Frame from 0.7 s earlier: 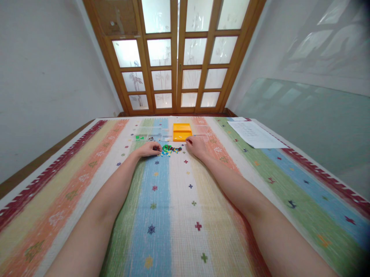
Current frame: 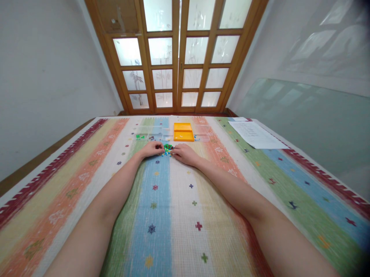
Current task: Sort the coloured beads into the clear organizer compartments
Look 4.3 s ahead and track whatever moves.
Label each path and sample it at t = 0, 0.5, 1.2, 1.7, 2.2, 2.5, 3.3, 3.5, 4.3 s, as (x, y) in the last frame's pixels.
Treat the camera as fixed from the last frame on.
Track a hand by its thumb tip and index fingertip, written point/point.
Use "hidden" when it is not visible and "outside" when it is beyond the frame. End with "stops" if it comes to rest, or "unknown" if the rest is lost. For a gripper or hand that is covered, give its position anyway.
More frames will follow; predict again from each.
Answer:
left hand: (165, 151)/(163, 152) (164, 148)/(162, 151) (163, 147)/(162, 150) (161, 148)/(161, 149) (159, 153)/(160, 153) (159, 150)/(158, 149) (139, 136)/(139, 135) (139, 137)/(140, 134) (144, 137)/(147, 136)
right hand: (173, 155)/(171, 155) (174, 154)/(174, 155) (188, 138)/(186, 138) (190, 138)/(188, 138) (187, 140)/(185, 141) (187, 141)/(185, 142) (184, 144)/(183, 144) (183, 144)/(182, 145) (162, 164)/(156, 158)

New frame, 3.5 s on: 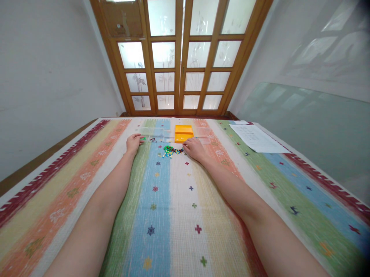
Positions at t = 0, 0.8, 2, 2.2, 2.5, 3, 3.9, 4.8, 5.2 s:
left hand: (141, 138)/(141, 135) (145, 138)/(148, 137) (151, 142)/(155, 141) (151, 142)/(155, 141) (152, 142)/(155, 141) stops
right hand: (184, 146)/(183, 147) (162, 165)/(156, 160) (184, 142)/(181, 138) (174, 149)/(169, 146) (164, 163)/(158, 160) (164, 163)/(157, 158) (172, 142)/(170, 135) (163, 155)/(162, 158) unknown

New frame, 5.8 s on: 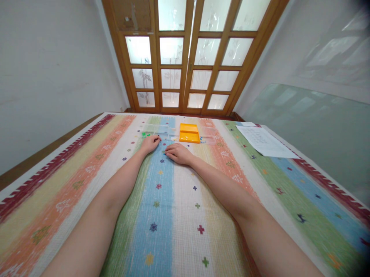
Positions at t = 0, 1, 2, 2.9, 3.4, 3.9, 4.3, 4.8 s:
left hand: (159, 141)/(162, 141) (159, 141)/(161, 142) (160, 141)/(162, 142) (170, 154)/(170, 154) (168, 154)/(171, 154) (172, 154)/(172, 154) (170, 143)/(170, 143) (169, 133)/(170, 133)
right hand: (167, 155)/(164, 156) (184, 138)/(181, 134) (168, 152)/(167, 152) (207, 134)/(205, 134) (203, 133)/(200, 133) (197, 134)/(194, 134) (190, 137)/(187, 136) (187, 138)/(184, 138)

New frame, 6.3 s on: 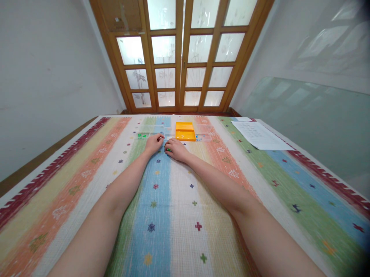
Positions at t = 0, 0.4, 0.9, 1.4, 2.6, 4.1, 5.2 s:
left hand: (163, 139)/(164, 139) (163, 140)/(165, 140) (163, 141)/(166, 141) (166, 143)/(168, 143) (168, 145)/(169, 145) (169, 144)/(169, 145) (164, 140)/(166, 138)
right hand: (166, 152)/(165, 152) (171, 142)/(171, 143) (188, 135)/(185, 133) (183, 138)/(179, 138) (180, 139)/(177, 139) (181, 147)/(179, 148) (180, 148)/(178, 149)

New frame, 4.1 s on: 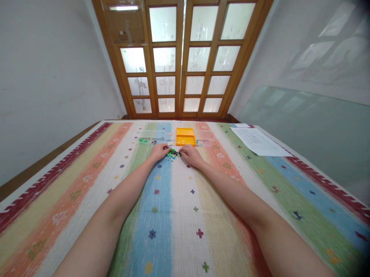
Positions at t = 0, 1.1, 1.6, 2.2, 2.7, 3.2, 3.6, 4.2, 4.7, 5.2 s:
left hand: (170, 150)/(169, 150) (165, 145)/(167, 144) (158, 139)/(159, 138) (148, 139)/(149, 135) (167, 147)/(169, 147) (174, 155)/(173, 148) (174, 156)/(175, 148) (171, 155)/(174, 149) stops
right hand: (181, 152)/(179, 154) (180, 153)/(179, 154) (180, 153)/(179, 154) (180, 153)/(179, 154) (172, 162)/(175, 150) (176, 157)/(177, 151) (179, 155)/(179, 151) (183, 155)/(180, 152) stops

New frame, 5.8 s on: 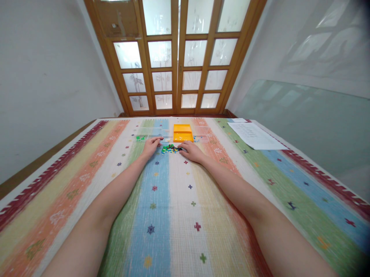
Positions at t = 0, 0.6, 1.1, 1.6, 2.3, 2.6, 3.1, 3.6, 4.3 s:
left hand: (160, 140)/(163, 139) (153, 138)/(154, 134) (159, 144)/(163, 143) (162, 148)/(166, 147) (162, 149)/(165, 149) (162, 149)/(164, 149) (163, 148)/(164, 149) (149, 139)/(150, 139) (140, 138)/(140, 137)

